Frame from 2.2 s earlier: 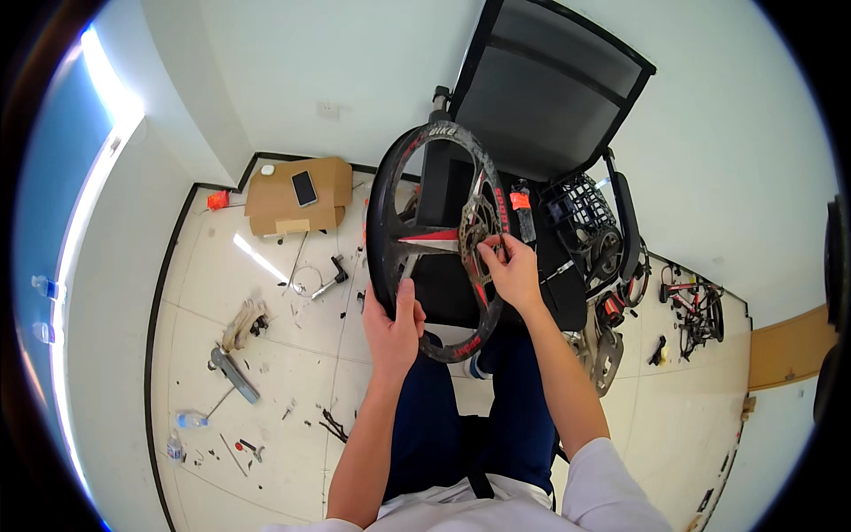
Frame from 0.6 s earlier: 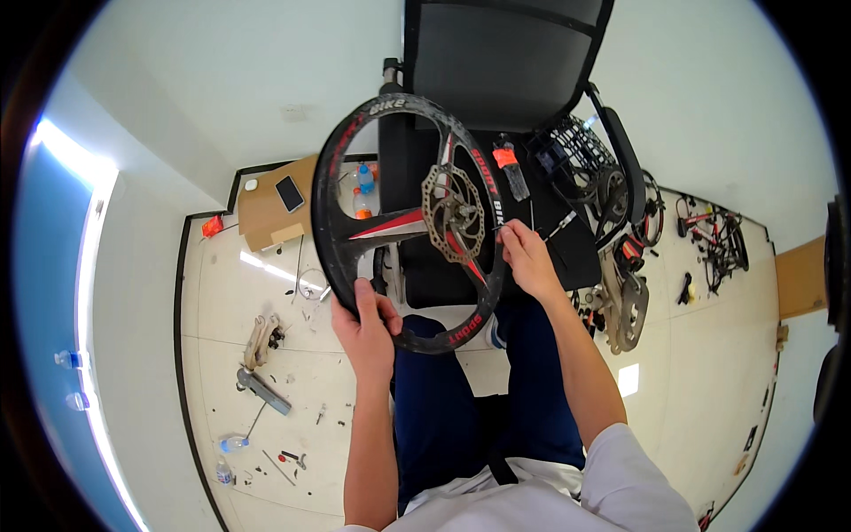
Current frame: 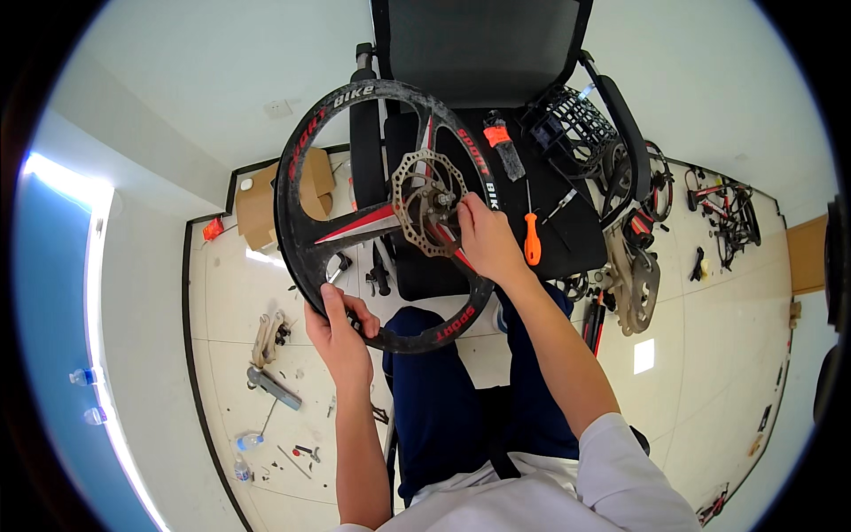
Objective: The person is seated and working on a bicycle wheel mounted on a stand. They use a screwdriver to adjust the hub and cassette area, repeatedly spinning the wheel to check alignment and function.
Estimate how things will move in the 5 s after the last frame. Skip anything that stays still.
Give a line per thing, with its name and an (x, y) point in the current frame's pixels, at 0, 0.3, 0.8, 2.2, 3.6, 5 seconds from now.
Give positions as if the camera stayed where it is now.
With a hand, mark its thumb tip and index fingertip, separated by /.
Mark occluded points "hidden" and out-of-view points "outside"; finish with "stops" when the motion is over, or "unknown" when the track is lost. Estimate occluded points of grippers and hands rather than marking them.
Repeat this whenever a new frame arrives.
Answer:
small black hex key: (455, 206) (454, 204) (451, 210) (453, 224) (463, 216) (446, 213)
left hand: (322, 284)/(339, 297) (322, 284)/(339, 297) (321, 283)/(335, 303) (308, 284)/(323, 306) (311, 285)/(332, 309) (308, 295)/(324, 312)

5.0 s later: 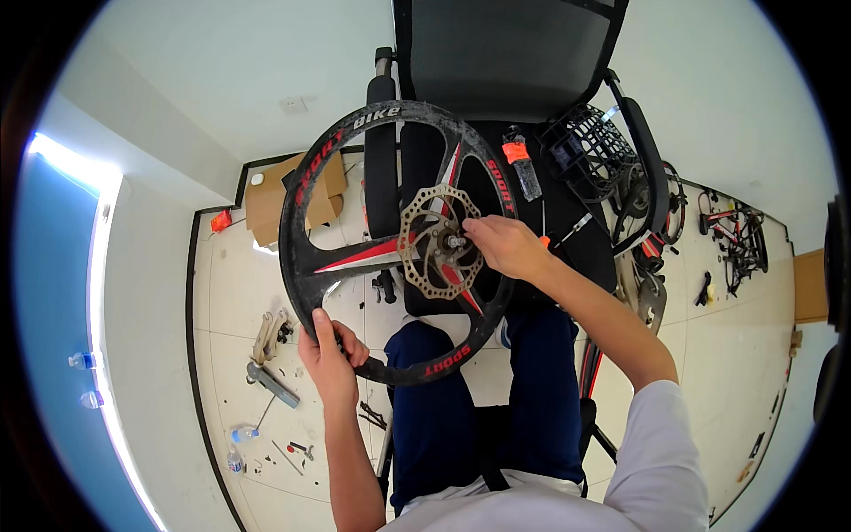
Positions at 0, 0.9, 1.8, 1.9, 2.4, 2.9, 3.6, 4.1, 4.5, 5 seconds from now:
small black hex key: (460, 231) (466, 233) (461, 211) (457, 212) (457, 222) (454, 225) (450, 210) (471, 228) (461, 223) (464, 218)
right hand: (474, 238)/(469, 225) (469, 236)/(485, 229) (470, 212)/(472, 211) (468, 215)/(470, 213) (463, 223)/(472, 230) (460, 221)/(464, 234) (460, 225)/(477, 219) (477, 224)/(479, 222) (469, 227)/(472, 225) (470, 223)/(470, 219)

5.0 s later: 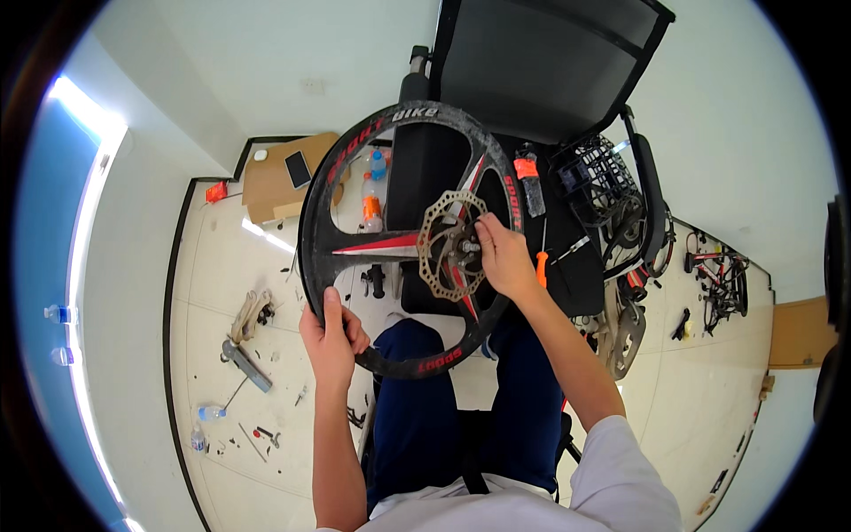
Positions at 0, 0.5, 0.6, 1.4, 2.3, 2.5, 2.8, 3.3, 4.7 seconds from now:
black three-spoke bicycle wheel with brake disc: (415, 239) (415, 241) (415, 240) (415, 241) (417, 240) (416, 240) (417, 240) (418, 241) (422, 260)
small black hex key: (473, 223) (472, 230) (474, 228) (471, 228) (470, 229) (469, 226) (470, 229) (471, 232) (479, 249)
right hand: (479, 229)/(479, 226) (479, 234)/(481, 230) (478, 234)/(481, 229) (476, 227)/(476, 242) (478, 225)/(475, 249) (478, 224)/(478, 246) (477, 226)/(475, 243) (476, 229)/(478, 241) (484, 250)/(491, 263)

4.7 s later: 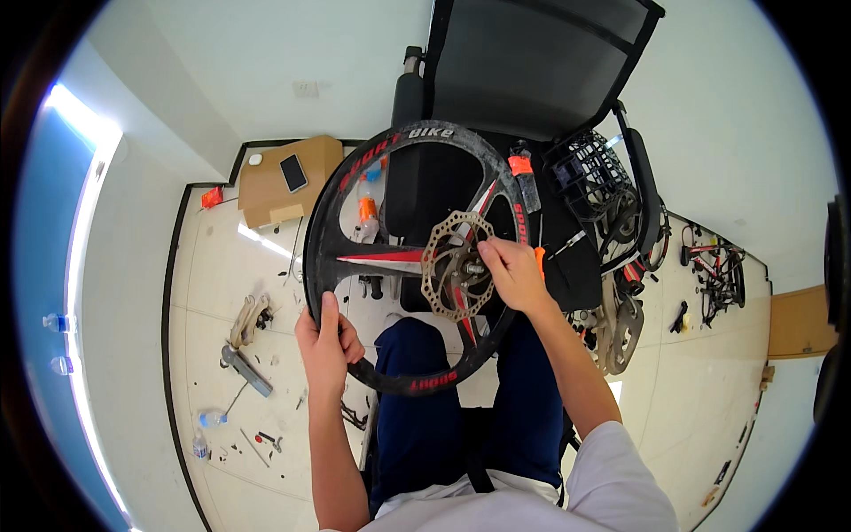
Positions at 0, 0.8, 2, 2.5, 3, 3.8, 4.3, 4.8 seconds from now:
small black hex key: (477, 245) (475, 232) (470, 241) (470, 252) (466, 251) (482, 235) (502, 233) (498, 233)
right hand: (482, 246)/(490, 259) (477, 252)/(492, 245) (476, 257)/(488, 257) (475, 263)/(483, 263) (470, 259)/(486, 265) (485, 237)/(507, 246) (525, 192)/(505, 201) (550, 185)/(520, 187)

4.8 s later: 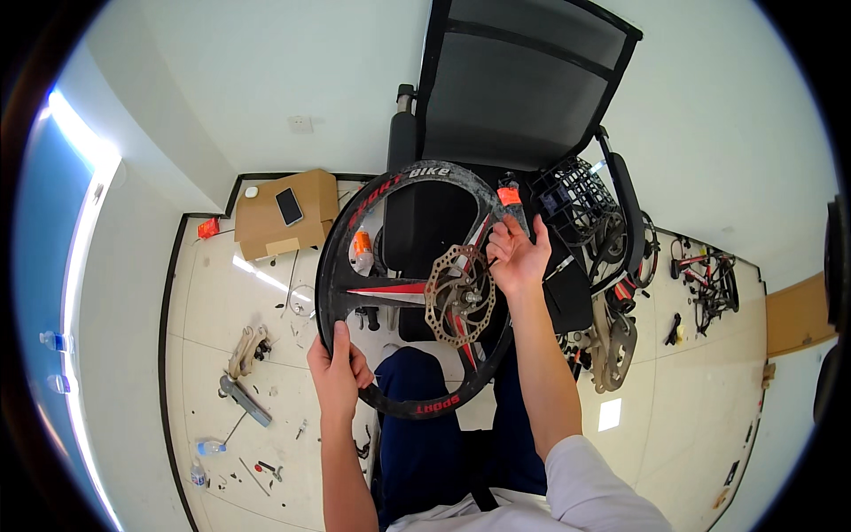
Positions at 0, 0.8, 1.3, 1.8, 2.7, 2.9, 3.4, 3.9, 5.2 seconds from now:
small black hex key: (491, 263) (475, 268) (473, 269) (470, 256) (483, 267) (486, 270) (478, 279) hidden (524, 407)
left hand: (339, 321)/(345, 349) (342, 321)/(347, 349) (344, 319)/(349, 350) (350, 318)/(356, 344) (357, 309)/(361, 341) (356, 310)/(360, 344) (353, 312)/(358, 342) (353, 313)/(358, 341) (527, 415)/(518, 409)
right hand: (538, 215)/(510, 219) (481, 214)/(496, 229) (489, 217)/(500, 235) (474, 217)/(480, 225) (491, 166)/(515, 188) (483, 263)/(498, 266) (469, 282)/(476, 279) (507, 272)/(512, 274) (583, 339)/(570, 370)

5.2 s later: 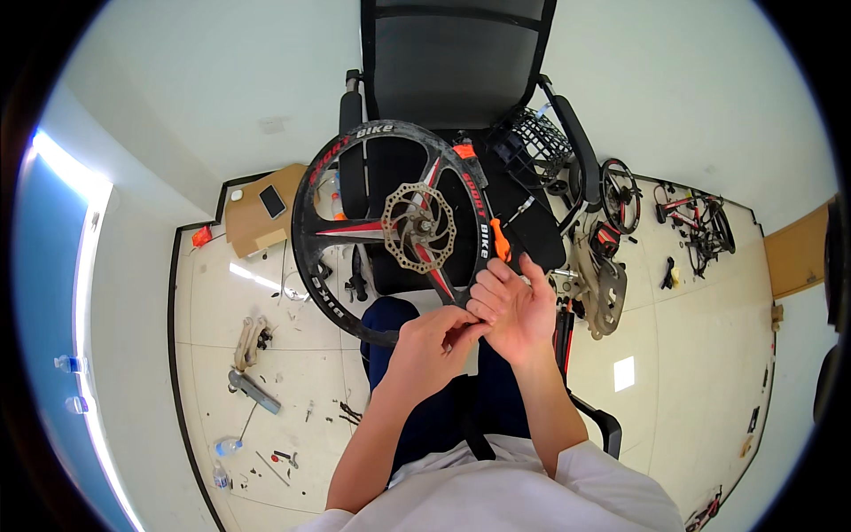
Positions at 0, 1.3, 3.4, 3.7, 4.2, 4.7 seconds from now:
small black hex key: (479, 323) (425, 284) (442, 239) (440, 236) (445, 227) (451, 237)
left hand: (484, 332)/(474, 327) (429, 295)/(426, 290) (311, 272)/(328, 282) (312, 272)/(329, 284) stops
right hand: (526, 250)/(517, 281) (454, 215)/(452, 245) (446, 242)/(445, 233) (446, 239)/(446, 235) (462, 238)/(447, 232) (456, 239)/(469, 236)

